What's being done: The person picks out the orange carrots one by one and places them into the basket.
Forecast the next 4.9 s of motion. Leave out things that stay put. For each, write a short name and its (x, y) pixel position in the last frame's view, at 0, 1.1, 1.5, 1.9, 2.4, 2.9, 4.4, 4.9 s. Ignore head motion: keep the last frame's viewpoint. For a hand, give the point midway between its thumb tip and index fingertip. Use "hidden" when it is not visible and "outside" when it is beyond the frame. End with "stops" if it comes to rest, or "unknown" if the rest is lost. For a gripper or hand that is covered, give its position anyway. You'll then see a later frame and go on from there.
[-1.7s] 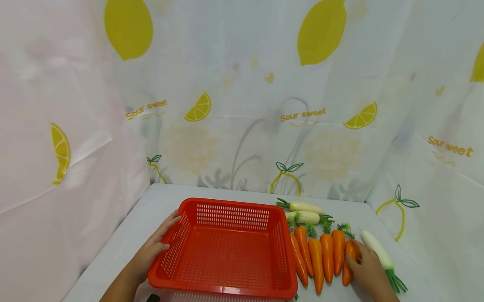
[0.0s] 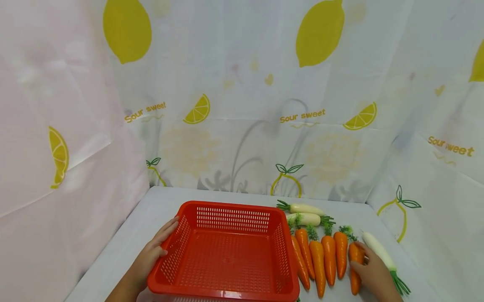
orange carrot with green leaves: (356, 266) (343, 250) (332, 245) (328, 241) (318, 239) (300, 237) (267, 221) (250, 225)
right hand: (350, 255) (342, 236) (330, 232) (326, 228) (314, 226) (295, 223) (262, 206) (243, 212)

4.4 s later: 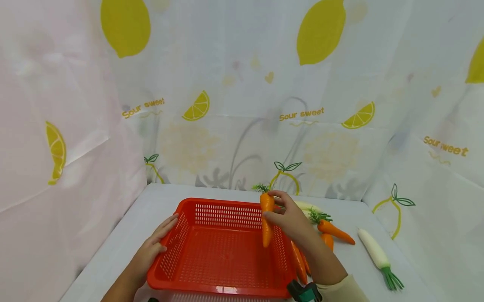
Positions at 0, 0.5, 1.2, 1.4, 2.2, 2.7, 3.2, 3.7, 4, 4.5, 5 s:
orange carrot with green leaves: (267, 218) (250, 223) (234, 225) (233, 226) (220, 238) (212, 241) (203, 245) (200, 248) (197, 250) (195, 251) (194, 253)
right hand: (261, 204) (242, 209) (225, 212) (223, 214) (208, 226) (202, 229) (196, 232) (194, 236) (192, 237) stops

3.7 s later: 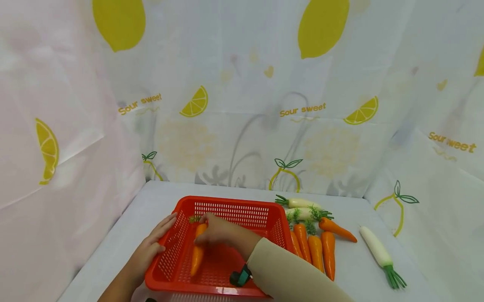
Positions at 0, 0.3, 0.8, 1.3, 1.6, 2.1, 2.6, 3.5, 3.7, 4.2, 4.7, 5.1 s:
right hand: (193, 235) (190, 236) (191, 237) (190, 239) (189, 239) (190, 236) (206, 233) (267, 224) (279, 225) (305, 229) (326, 230) (332, 232)

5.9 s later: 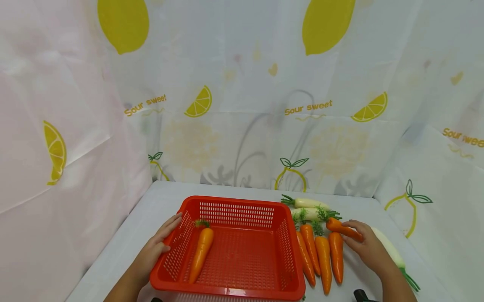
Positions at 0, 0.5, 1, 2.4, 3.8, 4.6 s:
orange carrot with green leaves: (344, 230) (344, 230) (343, 229) (346, 233) (335, 223) (322, 219)
right hand: (337, 233) (334, 236) (332, 236) (338, 234) (328, 225) (315, 219)

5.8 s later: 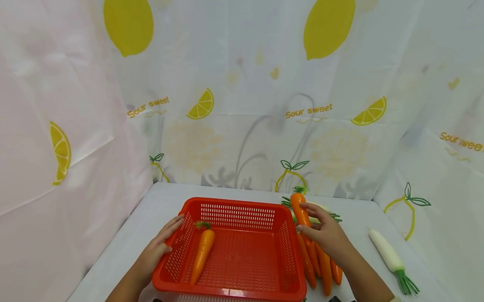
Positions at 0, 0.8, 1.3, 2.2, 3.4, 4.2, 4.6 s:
orange carrot with green leaves: (302, 216) (279, 211) (268, 211) (246, 217) (229, 225) (222, 233) (222, 239)
right hand: (295, 215) (272, 211) (259, 211) (236, 218) (217, 229) (212, 233) (211, 238)

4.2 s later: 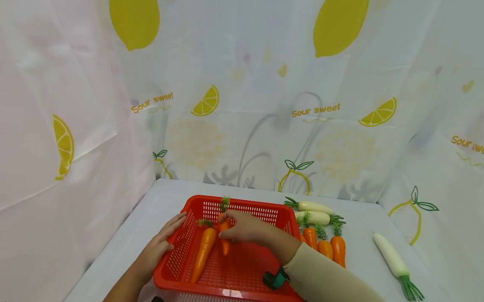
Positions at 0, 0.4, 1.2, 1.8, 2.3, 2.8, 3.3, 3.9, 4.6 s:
orange carrot with green leaves: (225, 232) (224, 238) (220, 243) (220, 252) stops
right hand: (214, 232) (213, 237) (210, 240) (210, 248) (209, 247) (208, 247) (210, 247) (211, 236) (222, 211)

